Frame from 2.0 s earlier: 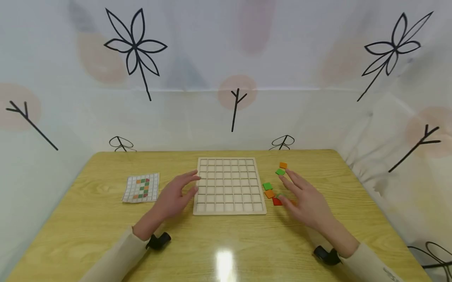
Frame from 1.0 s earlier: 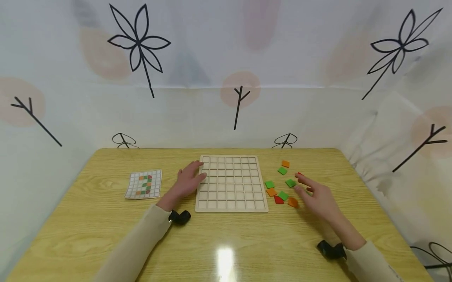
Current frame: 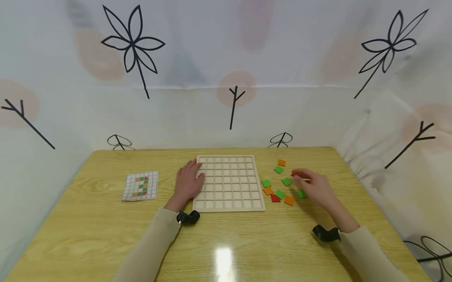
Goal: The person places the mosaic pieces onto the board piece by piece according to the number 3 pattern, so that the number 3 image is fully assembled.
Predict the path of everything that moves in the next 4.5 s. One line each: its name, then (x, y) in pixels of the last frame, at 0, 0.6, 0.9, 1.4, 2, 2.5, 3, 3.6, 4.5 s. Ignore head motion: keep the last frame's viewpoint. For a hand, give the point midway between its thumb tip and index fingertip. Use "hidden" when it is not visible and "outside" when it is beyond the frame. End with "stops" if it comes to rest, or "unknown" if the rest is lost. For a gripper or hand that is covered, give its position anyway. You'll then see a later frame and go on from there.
red quarter-circle mosaic tile: (275, 198) (275, 198) (275, 199) (275, 198) (274, 197) (274, 193) (268, 184) (252, 172) (237, 166)
right hand: (300, 176) (283, 196) (281, 199) (282, 201) (280, 199) (279, 195) (273, 186) (256, 175) (241, 167)

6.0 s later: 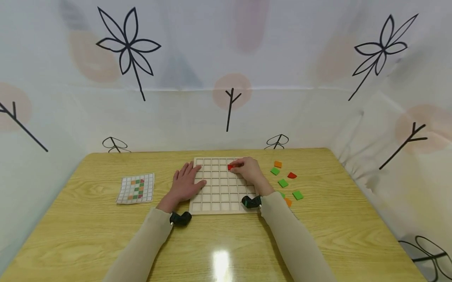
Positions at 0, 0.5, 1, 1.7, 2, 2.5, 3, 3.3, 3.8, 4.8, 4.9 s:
right hand: (236, 168) (236, 167) (246, 163) (270, 169) (281, 174) (287, 176) (288, 178) (288, 178) (287, 181) (284, 195) (284, 196)

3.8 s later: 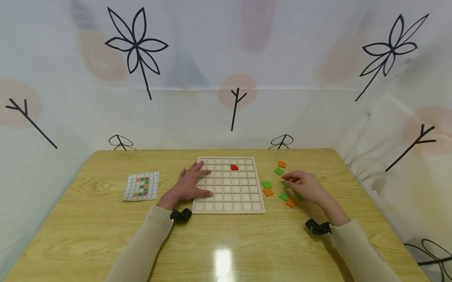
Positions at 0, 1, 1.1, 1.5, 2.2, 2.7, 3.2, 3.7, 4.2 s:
green square mosaic tile: (284, 197) (283, 195) (283, 195) (283, 193) (283, 190) (272, 181) (260, 177) (248, 171) (234, 167)
right hand: (291, 181) (288, 196) (288, 196) (288, 195) (286, 192) (278, 183) (265, 177) (253, 172) (238, 167)

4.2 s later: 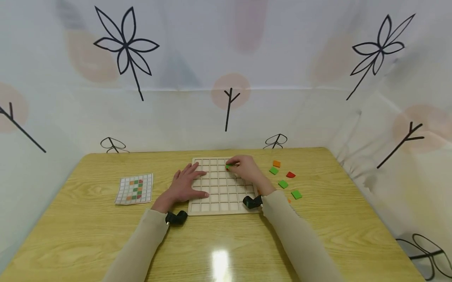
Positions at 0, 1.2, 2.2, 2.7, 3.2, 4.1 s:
right hand: (232, 167) (226, 168) (230, 164) (243, 163) (257, 174) (271, 193)

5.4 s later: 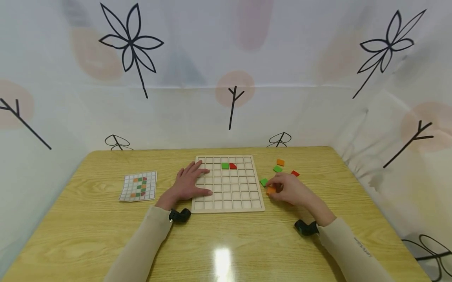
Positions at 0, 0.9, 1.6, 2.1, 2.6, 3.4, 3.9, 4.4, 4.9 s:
orange square mosaic tile: (271, 190) (258, 177) (242, 171) (232, 167) (224, 166) (219, 166) stops
right hand: (274, 192) (262, 179) (246, 173) (236, 168) (228, 167) (224, 166) stops

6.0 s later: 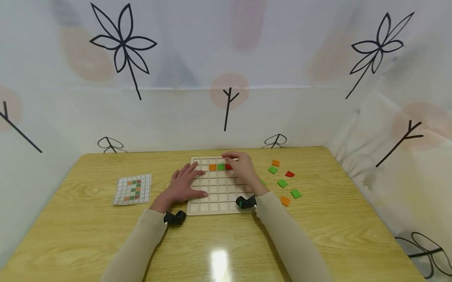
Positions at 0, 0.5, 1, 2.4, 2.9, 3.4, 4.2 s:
green square mosaic tile: (263, 183) (263, 183) (263, 183) (262, 184) (263, 183) (261, 182) (253, 180)
right hand: (230, 157) (241, 161) (254, 164) (269, 185) (270, 184) (268, 183) (258, 182)

